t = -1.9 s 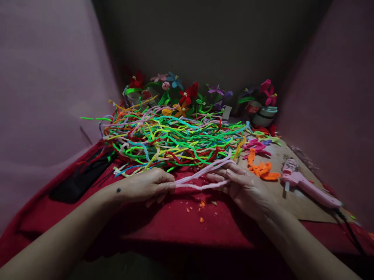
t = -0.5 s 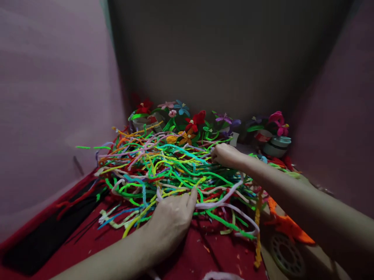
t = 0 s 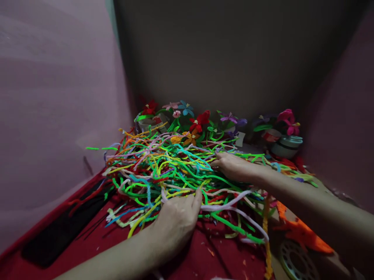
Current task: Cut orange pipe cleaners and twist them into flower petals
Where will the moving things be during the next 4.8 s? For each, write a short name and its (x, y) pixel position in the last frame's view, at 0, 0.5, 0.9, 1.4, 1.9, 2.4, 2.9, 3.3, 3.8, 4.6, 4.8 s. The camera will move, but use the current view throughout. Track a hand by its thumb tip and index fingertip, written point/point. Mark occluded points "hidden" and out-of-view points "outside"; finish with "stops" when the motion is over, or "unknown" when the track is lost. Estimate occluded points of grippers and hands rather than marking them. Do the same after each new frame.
bunch of pale lilac pipe cleaners: (212, 208) (206, 190) (204, 188) (207, 191) (206, 191) (208, 190) (225, 228) (202, 206) (202, 213) (207, 221) (207, 222)
peach pipe cleaner: hidden hidden hidden (200, 150) (215, 147) (242, 127) (174, 175) (208, 195) (220, 217) (216, 220) (216, 222)
bright green pipe cleaner: hidden hidden hidden hidden hidden hidden (217, 237) (206, 237) (211, 237) (208, 252) (205, 255)
tangled pile of colorful pipe cleaners: (178, 175) (179, 169) (177, 169) (174, 169) (174, 169) (174, 169) (174, 169) (174, 169) (174, 170) (180, 172) (180, 172)
left hand: (189, 209)/(204, 194) (190, 187)/(198, 173) (189, 187)/(195, 176) (184, 189)/(193, 179) (183, 190)/(192, 179) (184, 186)/(193, 173) (192, 196)/(203, 176) (185, 192)/(187, 188) (189, 199)/(198, 183) (186, 199)/(193, 193) (185, 200)/(194, 190)
right hand: (217, 169)/(214, 173) (201, 191)/(192, 185) (201, 186)/(192, 185) (217, 157)/(208, 156) (227, 147)/(227, 149) (275, 131)/(271, 133) (241, 190)/(240, 198) (227, 167)/(223, 169) (193, 187)/(187, 179) (199, 200)/(191, 188) (202, 200)/(192, 186)

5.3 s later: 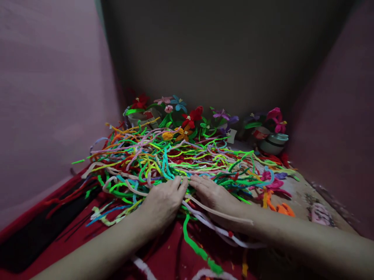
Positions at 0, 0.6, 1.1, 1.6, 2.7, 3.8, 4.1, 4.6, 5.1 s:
bunch of pale lilac pipe cleaners: (199, 215) (200, 213) (200, 214) (201, 212) (62, 124) (188, 193) (194, 196) (199, 196) (195, 200)
peach pipe cleaner: (205, 208) (206, 204) (207, 207) (208, 204) (38, 107) (212, 179) (221, 178) (219, 183) (216, 189)
light pink pipe cleaner: hidden (194, 168) (200, 149) (204, 130) (174, 242) (172, 249) stops
bright green pipe cleaner: (194, 246) (194, 246) (193, 248) (192, 248) (147, 279) stops
left hand: (175, 193)/(187, 182) (174, 194)/(186, 180) (175, 194)/(186, 182) (175, 194)/(187, 180) (98, 136)/(112, 138) (172, 199)/(170, 199) (182, 202)/(178, 207) (183, 203)/(177, 216) (185, 208)/(185, 212)
right hand: (193, 197)/(186, 183) (209, 170)/(208, 174) (213, 153)/(212, 157) (225, 128)/(222, 131) (209, 257)/(211, 264) (191, 199)/(185, 187) (204, 191)/(201, 185) (208, 188)/(206, 184) (202, 198)/(200, 193)

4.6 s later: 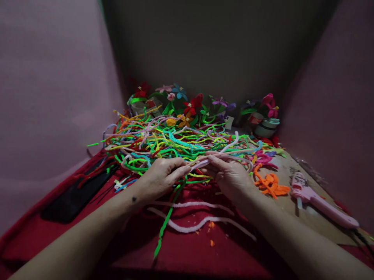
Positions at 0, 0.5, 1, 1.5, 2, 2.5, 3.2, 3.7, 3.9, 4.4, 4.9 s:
bunch of pale lilac pipe cleaners: (202, 163) (198, 166) (198, 163) (144, 100) (209, 96) (204, 135) (207, 129) (206, 97) (208, 101) (207, 102) (205, 112)
peach pipe cleaner: (217, 152) (215, 156) (213, 160) (136, 79) (222, 82) hidden hidden (213, 93) hidden hidden hidden
long light pink pipe cleaner: hidden hidden hidden hidden hidden hidden hidden (212, 119) (209, 118) (207, 119) (192, 118)
left hand: (190, 168)/(185, 179) (192, 171)/(191, 176) (185, 168)/(184, 173) (132, 123)/(135, 129) (192, 105)/(190, 110) (198, 135)/(194, 136) (199, 132)/(196, 133) (200, 111)/(194, 113) (195, 110)/(191, 109) (200, 115)/(196, 117) (195, 125)/(192, 128)
right hand: (209, 156)/(207, 154) (204, 163)/(202, 161) (209, 161)/(210, 159) (224, 139)/(219, 132) (194, 171)/(191, 157) (195, 170)/(191, 156) (195, 169)/(192, 155) (195, 170)/(192, 154) (195, 170)/(191, 155) (195, 169)/(192, 154) (197, 136)/(193, 136)

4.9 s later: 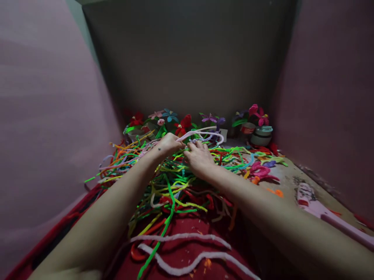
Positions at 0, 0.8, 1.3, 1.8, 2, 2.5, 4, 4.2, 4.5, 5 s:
bunch of pale lilac pipe cleaners: (193, 133) (137, 127) (179, 128) (185, 160) (185, 160) (185, 160) hidden hidden hidden hidden
long light pink pipe cleaner: (181, 140) (157, 143) (209, 141) (209, 177) (226, 180) (190, 240) (177, 227) stops
left hand: (186, 147)/(184, 150) (130, 142)/(130, 143) (168, 156)/(166, 158) (182, 154)/(183, 146) (202, 188)/(200, 186) (168, 243)/(166, 242) unknown
right hand: (189, 158)/(186, 157) (200, 166)/(198, 168) (189, 151)/(185, 154) (212, 173)/(207, 174) (215, 178)/(207, 182) (223, 246)/(218, 249) (197, 222)/(189, 212) (200, 199)/(192, 185) (202, 202)/(193, 187) (203, 204)/(193, 186)

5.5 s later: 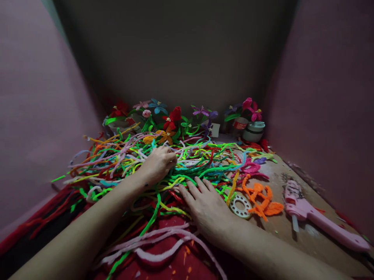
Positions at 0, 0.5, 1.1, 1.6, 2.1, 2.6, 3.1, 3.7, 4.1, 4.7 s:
dusty pink pipe cleaner: hidden hidden hidden hidden hidden (122, 154) (161, 167) (187, 203) (129, 137) hidden
whitish pink pipe cleaners: (186, 162) (176, 158) (172, 121) (184, 140) hidden hidden hidden hidden hidden hidden
left hand: (176, 162)/(175, 165) (173, 160)/(174, 164) (159, 137)/(158, 129) (173, 146)/(174, 145) (162, 147)/(168, 146) (123, 155)/(123, 157) (133, 184)/(138, 178) (154, 235)/(159, 238) (116, 149)/(119, 146) (192, 141)/(192, 142)
right hand: (189, 207)/(179, 186) (187, 210)/(179, 187) (188, 210)/(179, 186) (187, 211)/(179, 187) (191, 209)/(179, 189) (190, 209)/(180, 188) (189, 205)/(179, 188) (197, 211)/(189, 204) (193, 209)/(187, 202) (198, 205)/(190, 196)

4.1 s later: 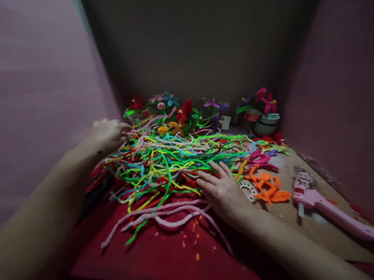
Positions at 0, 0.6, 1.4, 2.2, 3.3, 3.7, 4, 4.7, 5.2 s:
bright pink pipe cleaner: hidden hidden (311, 107) (183, 213) (165, 183) (173, 117) (194, 108) (194, 132) hidden
left hand: (136, 135)/(138, 133) (202, 132)/(202, 133) (296, 108)/(279, 115) (155, 211)/(160, 205) (151, 184)/(150, 186) (164, 117)/(165, 118) (186, 110)/(187, 111) (196, 153)/(195, 153) (189, 166)/(193, 163)
right hand: (201, 189)/(196, 184) (206, 185)/(198, 178) (209, 182)/(202, 176) (217, 181)/(210, 179) (202, 200)/(195, 201) (213, 192)/(204, 184) (205, 200)/(196, 193) (203, 200)/(194, 197) (198, 203)/(192, 200)

